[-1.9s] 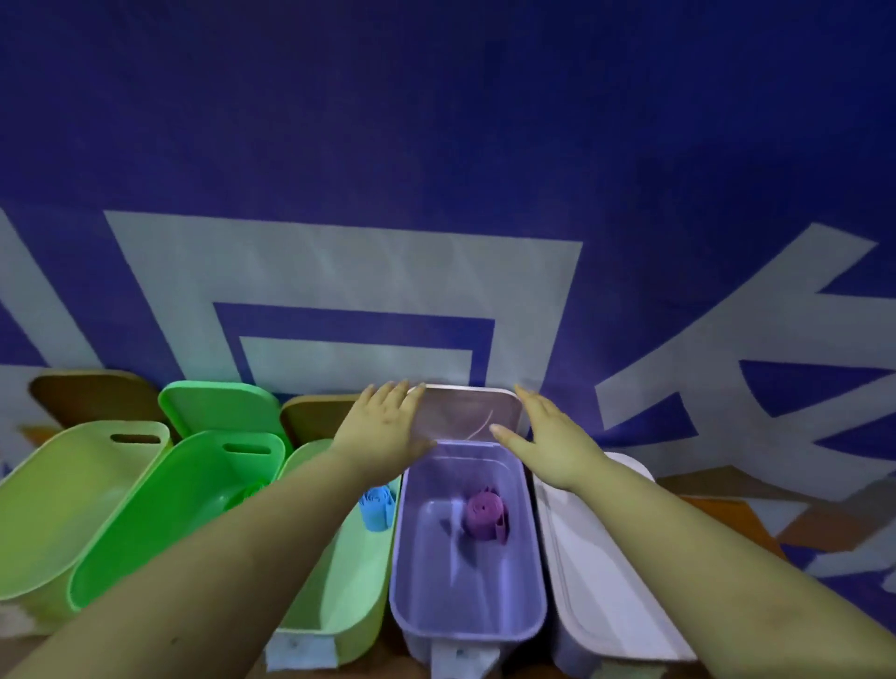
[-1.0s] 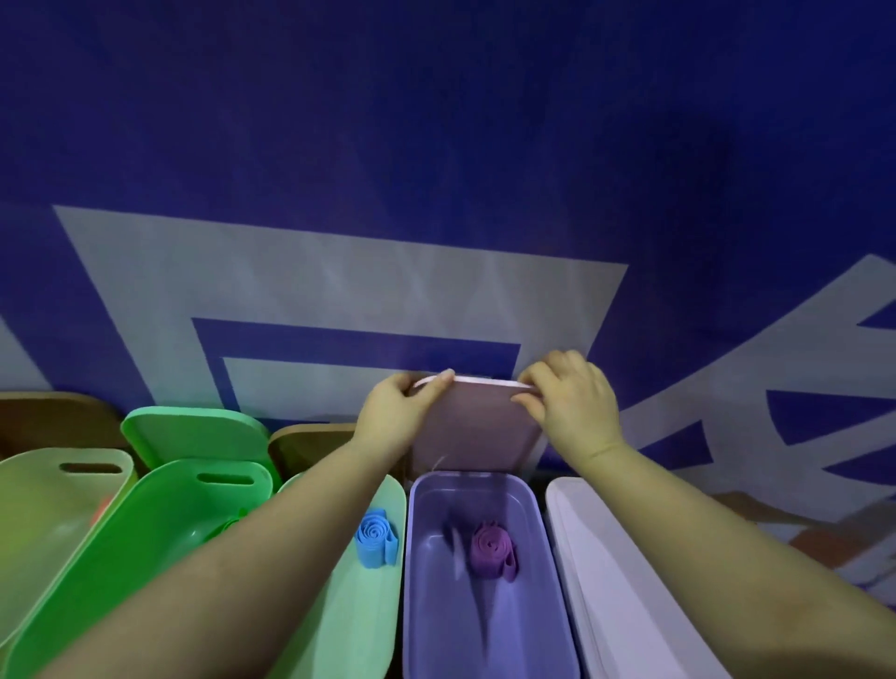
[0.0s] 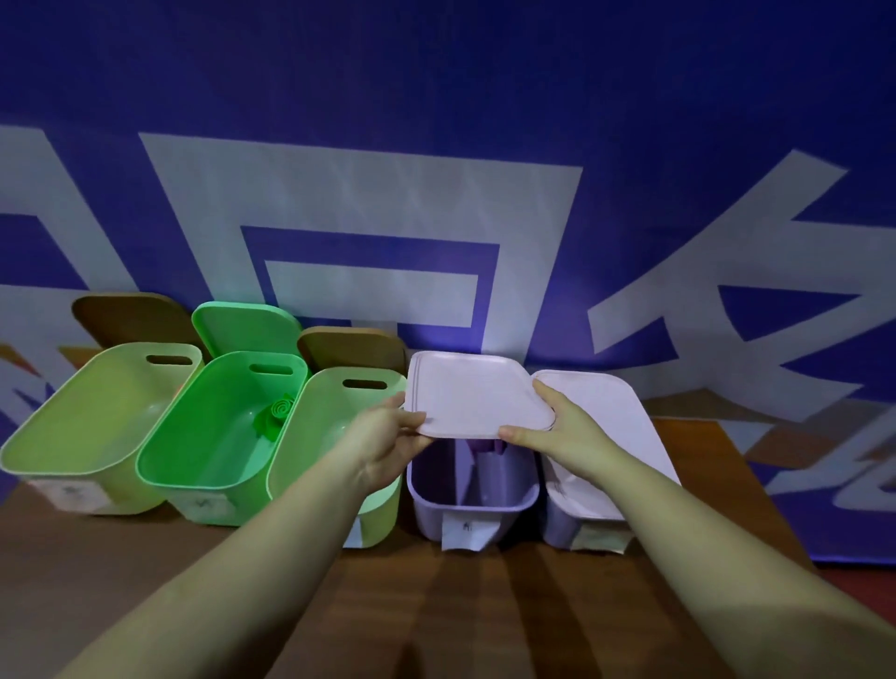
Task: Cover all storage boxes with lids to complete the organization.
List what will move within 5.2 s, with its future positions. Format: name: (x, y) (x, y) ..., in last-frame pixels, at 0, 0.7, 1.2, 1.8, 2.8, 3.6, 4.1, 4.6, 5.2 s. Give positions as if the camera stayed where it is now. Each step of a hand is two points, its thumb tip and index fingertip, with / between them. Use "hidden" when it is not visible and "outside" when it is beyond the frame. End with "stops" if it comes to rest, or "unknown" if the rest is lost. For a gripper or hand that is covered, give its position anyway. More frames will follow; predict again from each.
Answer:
pale lilac plastic lid: (476, 395) (471, 431) (472, 433) (471, 432) (469, 431) (469, 424) stops
left hand: (426, 424)/(440, 393) (444, 499)/(404, 421) (445, 507)/(406, 427) (442, 499)/(423, 405) (440, 499)/(427, 407) (405, 480)/(380, 397) (367, 477)/(346, 394) (293, 363)/(294, 302) (338, 338)/(327, 307)
right hand: (507, 435)/(520, 389) (484, 495)/(528, 418) (488, 510)/(523, 428) (495, 497)/(511, 417) (497, 511)/(507, 422) (470, 502)/(483, 405) (446, 493)/(454, 397) (325, 368)/(358, 311) (344, 334)/(377, 309)

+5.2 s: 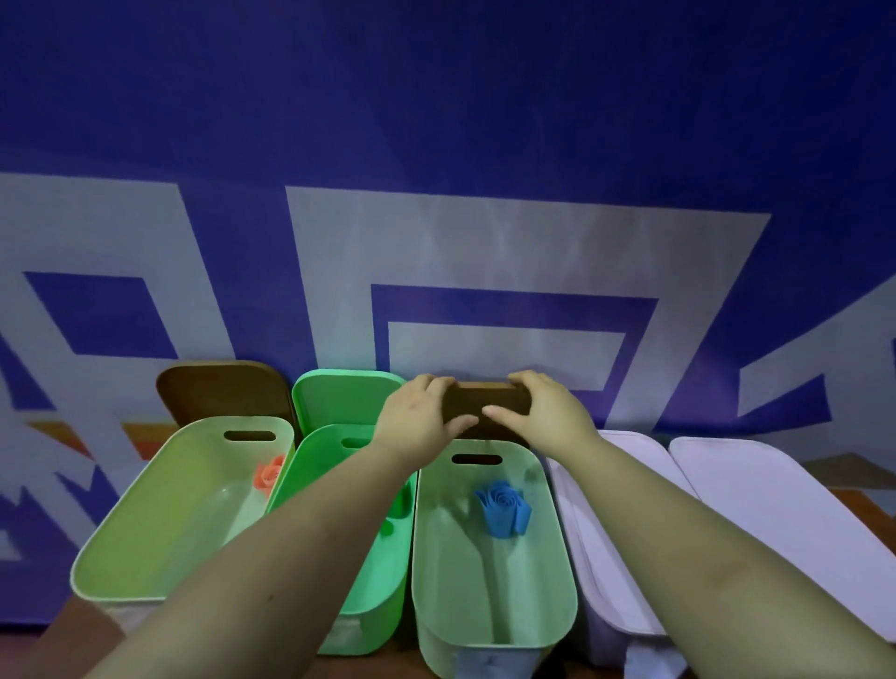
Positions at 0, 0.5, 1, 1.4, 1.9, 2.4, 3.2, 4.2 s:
brown plastic lid: (483, 409) (478, 416) (491, 406) (486, 469) (484, 516) (490, 524) (491, 529) (489, 532)
left hand: (477, 410)/(453, 372) (447, 381)/(428, 388) (461, 369)/(436, 367) (457, 494)/(428, 485) (459, 611)/(432, 548) (477, 628)/(410, 516) (468, 630)/(414, 529) (471, 654)/(436, 552)
right hand: (483, 405)/(507, 373) (495, 382)/(521, 398) (514, 370)/(541, 378) (505, 498)/(543, 469) (496, 614)/(530, 506) (513, 623)/(555, 514) (521, 635)/(552, 535) (514, 668)/(516, 554)

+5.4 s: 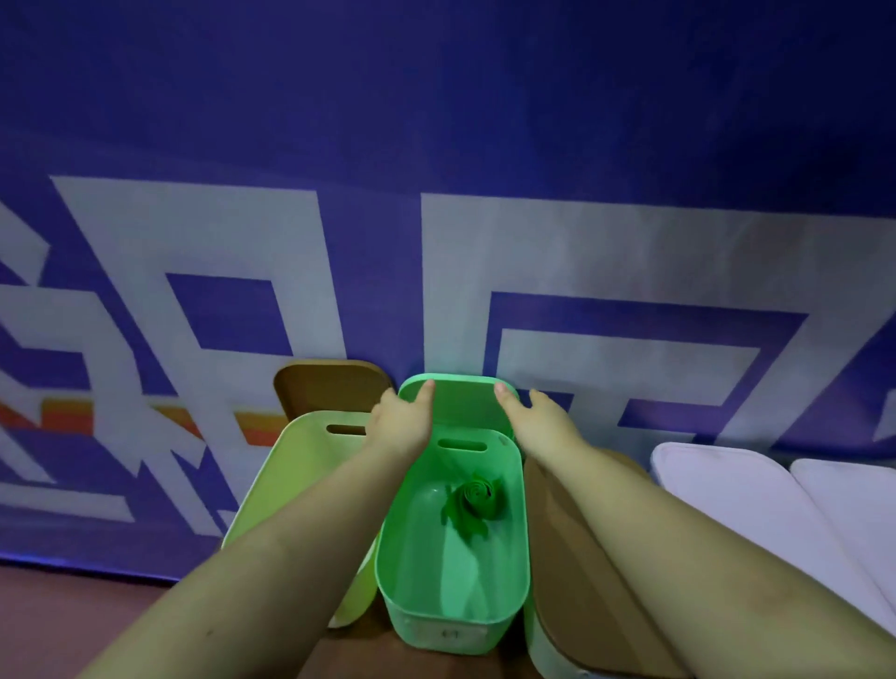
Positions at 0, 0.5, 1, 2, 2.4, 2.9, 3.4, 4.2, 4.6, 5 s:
green plastic lid: (461, 403) (457, 402) (470, 390) (476, 463) (461, 502) (449, 517) (451, 516) (455, 515) (445, 524) (445, 524)
left hand: (427, 379)/(391, 392) (421, 367)/(388, 402) (423, 352)/(399, 369) (437, 502)/(389, 434) (436, 589)/(390, 483) (417, 616)/(382, 508) (426, 625)/(399, 507) (422, 616)/(400, 512) (428, 610)/(410, 499) (409, 548)/(382, 458)
right hand: (494, 382)/(529, 390) (492, 377)/(513, 414) (512, 351)/(529, 386) (500, 502)/(556, 452) (476, 590)/(528, 501) (472, 618)/(513, 533) (482, 630)/(487, 540) (492, 636)/(482, 558) (465, 601)/(480, 509) (435, 546)/(463, 477)

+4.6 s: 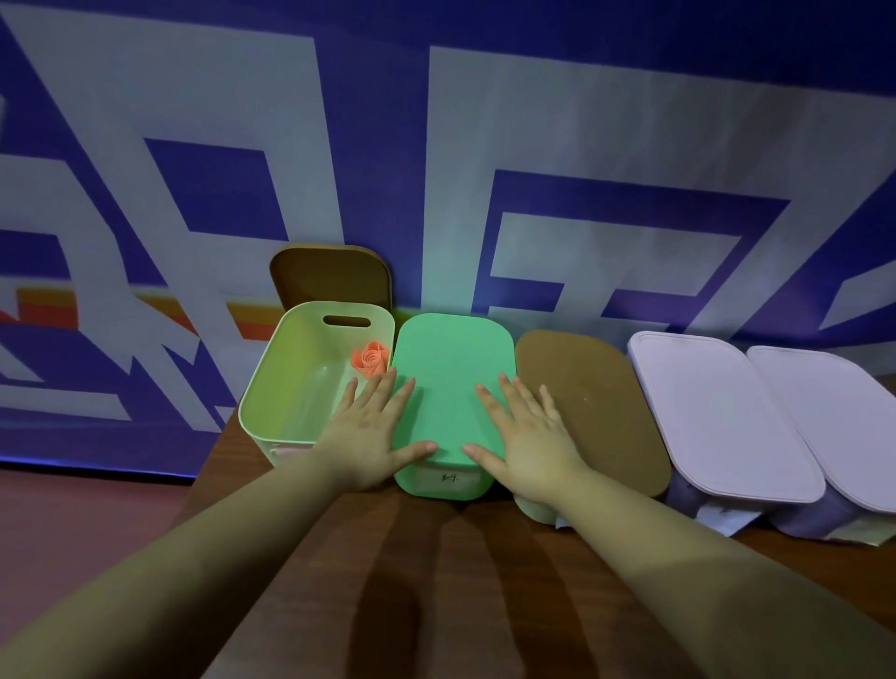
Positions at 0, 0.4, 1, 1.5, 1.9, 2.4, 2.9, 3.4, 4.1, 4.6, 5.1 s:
brown plastic lid: (330, 277) (330, 277) (333, 274) (333, 274) (311, 246) (298, 317) (303, 375) (308, 374) (313, 369) (312, 371) (324, 371)
left hand: (437, 446)/(412, 372) (419, 398)/(386, 335) (303, 232)/(294, 278) (301, 223)/(300, 270) (260, 176)/(260, 221) (258, 340)/(235, 304) (263, 447)/(244, 362) (272, 445)/(248, 360) (276, 445)/(249, 354) (280, 428)/(254, 358) (320, 359)/(291, 307)
right hand: (468, 442)/(477, 378) (440, 403)/(462, 352) (358, 243)/(388, 292) (355, 243)/(392, 288) (348, 179)/(389, 243) (307, 345)/(369, 317) (302, 448)/(366, 381) (316, 450)/(362, 373) (321, 444)/(371, 370) (317, 443)/(370, 371) (332, 359)/(375, 318)

